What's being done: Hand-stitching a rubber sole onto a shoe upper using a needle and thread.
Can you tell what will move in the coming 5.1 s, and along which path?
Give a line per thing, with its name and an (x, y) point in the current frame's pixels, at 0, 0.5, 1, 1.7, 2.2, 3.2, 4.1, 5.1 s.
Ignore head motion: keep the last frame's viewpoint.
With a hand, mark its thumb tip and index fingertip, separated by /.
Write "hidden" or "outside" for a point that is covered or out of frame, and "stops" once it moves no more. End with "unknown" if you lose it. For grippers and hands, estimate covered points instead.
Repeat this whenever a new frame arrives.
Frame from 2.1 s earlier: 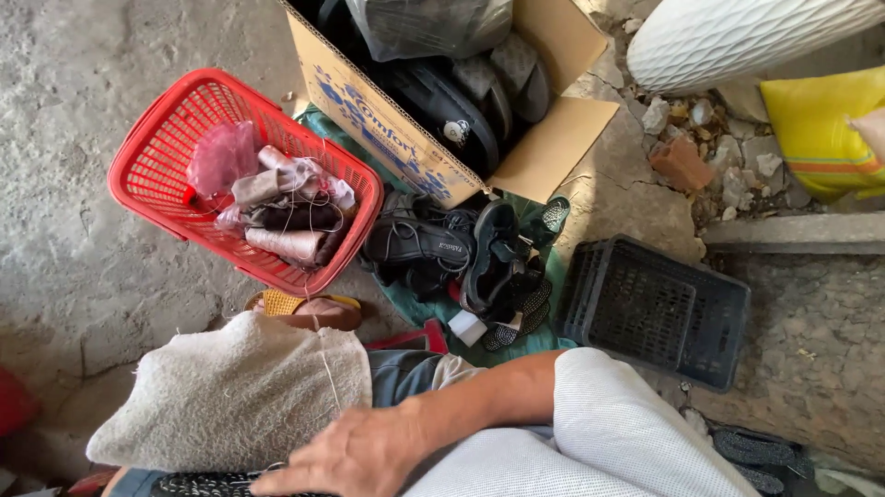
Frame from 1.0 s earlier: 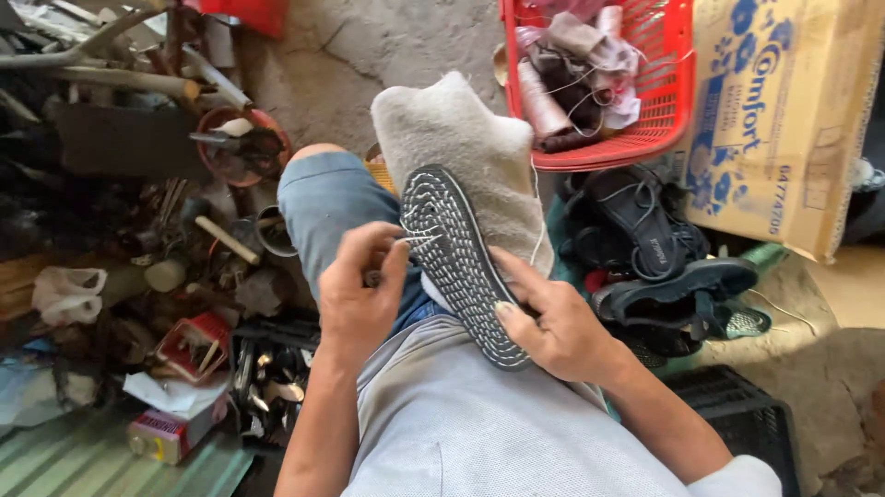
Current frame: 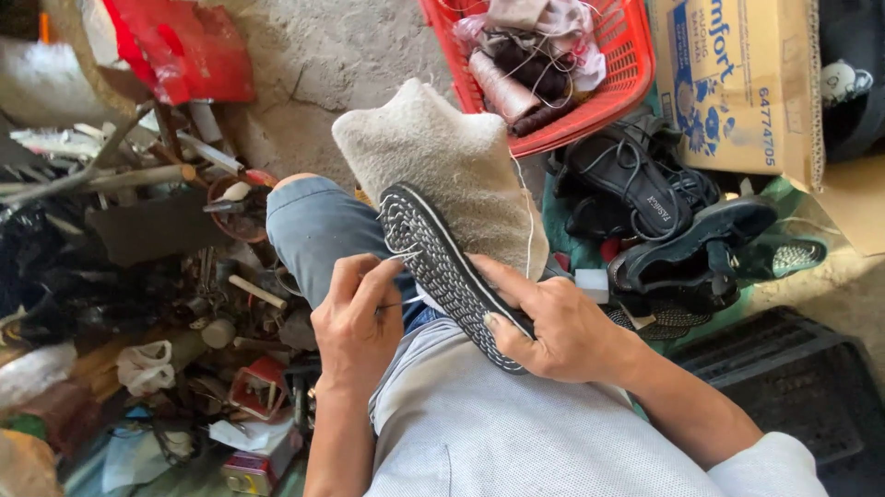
black rubber sole with white stitching: (451, 273) (403, 297) (382, 305) (386, 298) (388, 297) (446, 233) (462, 227) (345, 309)
stitching awl needle: (401, 257) (387, 305) (331, 316) (376, 324) (381, 326) (335, 277) (378, 264) hidden
white thread: (528, 221) (528, 221) (528, 221) (489, 278) (491, 336) (436, 290) (436, 290) (426, 267)
left hand: (378, 276)/(401, 266) (377, 284)/(375, 280) (331, 321)/(332, 316) (362, 301)/(370, 291) (361, 300)/(371, 291) (339, 302)/(326, 278) (366, 303)/(374, 272) (308, 296)/(320, 280)
right hand: (497, 319)/(467, 261) (435, 344)/(414, 284) (449, 295)/(435, 285) (448, 392)/(415, 279) (445, 394)/(421, 319) (455, 256)/(471, 226) (474, 253)/(482, 236) (383, 324)/(370, 290)

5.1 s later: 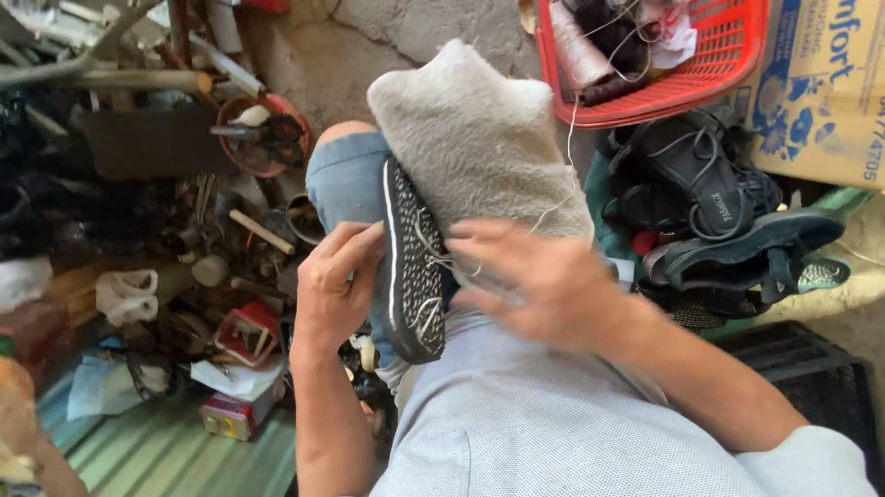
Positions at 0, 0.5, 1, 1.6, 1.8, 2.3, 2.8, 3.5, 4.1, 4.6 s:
black rubber sole with white stitching: (411, 262) (417, 258) (412, 255) (419, 247) (423, 251) (408, 246) (459, 227) (466, 230) (469, 223) (465, 233)
stitching awl needle: hidden hidden hidden hidden hidden (350, 256) (421, 247) (440, 278) (438, 231) (421, 256)
white thread: (532, 228) (442, 209) (451, 245) (447, 216) (450, 222) (440, 228) (482, 240) (413, 239) (413, 239) (399, 242)
left hand: (370, 241)/(387, 226) (373, 234)/(395, 220) (380, 230)/(403, 220) (378, 227)/(398, 210) (393, 233)/(397, 215) (377, 266)/(345, 278) (457, 256)/(413, 251) (442, 258)/(436, 261) (421, 219)/(420, 211) (429, 269)/(434, 265)
right hand: (470, 285)/(461, 244) (451, 201)/(448, 186) (468, 257)/(453, 261) (446, 210)/(418, 171) (448, 218)/(419, 175) (455, 237)/(443, 228) (503, 352)/(490, 213) (492, 270)/(493, 233) (493, 266)/(519, 259) (519, 320)/(530, 264)

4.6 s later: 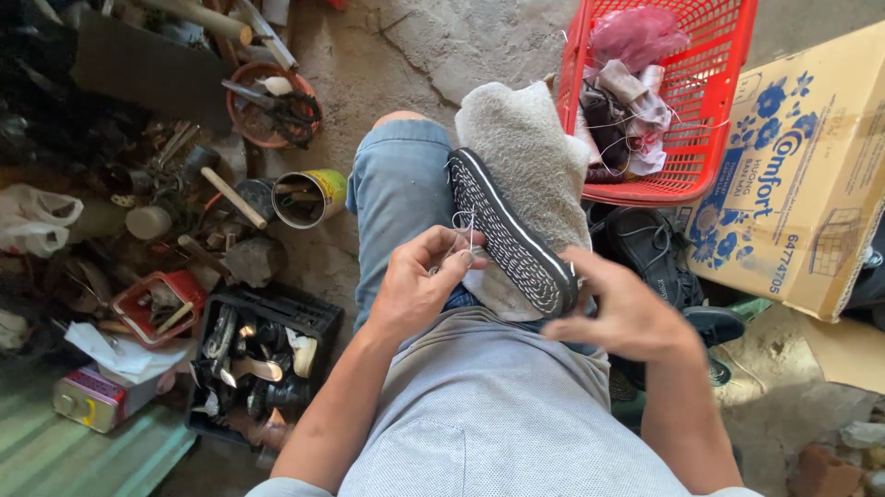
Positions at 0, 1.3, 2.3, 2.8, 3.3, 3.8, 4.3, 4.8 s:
black rubber sole with white stitching: (509, 235) (510, 229) (564, 226) (562, 228) (522, 242) (458, 249) (451, 248) (468, 244)
stitching awl needle: (470, 242) (480, 234) (511, 232) (511, 230) hidden hidden hidden hidden
white thread: (463, 221) (482, 251) (521, 270) (521, 270) (536, 245) (552, 220) (483, 214) (494, 225)
left hand: (475, 255)/(478, 253) (476, 249)/(476, 249) (479, 270)/(499, 241) (478, 264)/(501, 241) (462, 247)/(501, 226) (431, 235)/(441, 229) (433, 226)/(438, 223) (443, 232)/(448, 228)
right hand: (542, 320)/(555, 276) (550, 302)/(544, 275) (603, 249)/(597, 262) (591, 250)/(591, 260) (523, 285)/(535, 234) (615, 222)/(627, 217) (494, 211)/(494, 215) (509, 227)/(490, 216)

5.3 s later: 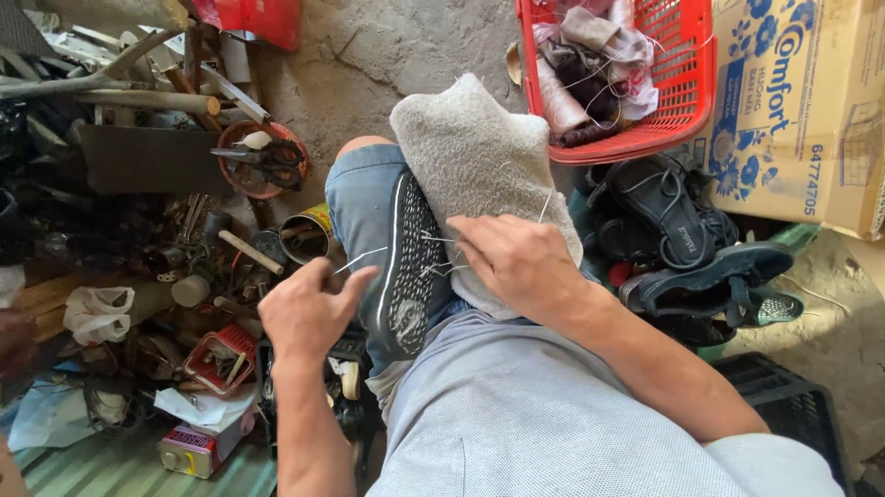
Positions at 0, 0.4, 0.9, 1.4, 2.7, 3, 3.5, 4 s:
black rubber sole with white stitching: (409, 265) (443, 256) (463, 242) (469, 239) (476, 236) (472, 239) (468, 243) (482, 229)
stitching awl needle: (348, 265) (413, 264) (409, 264) (441, 260) (435, 252) (441, 248) hidden hidden
white thread: (442, 240) (476, 257) (428, 240) (425, 246) (422, 239) (545, 216) (534, 267) hidden
left hand: (377, 273)/(334, 293) (453, 286)/(403, 282) (426, 252)/(407, 243) (446, 276)/(445, 281) (439, 264)/(445, 256) (442, 267)/(446, 262) (450, 266)/(455, 263) (457, 254)/(461, 247)
right hand: (458, 240)/(448, 229) (542, 299)/(518, 299) (491, 278)/(478, 230) (497, 270)/(484, 237) (531, 288)/(524, 260) (635, 196)/(624, 220) (528, 309)/(518, 231) (542, 285)/(531, 262)

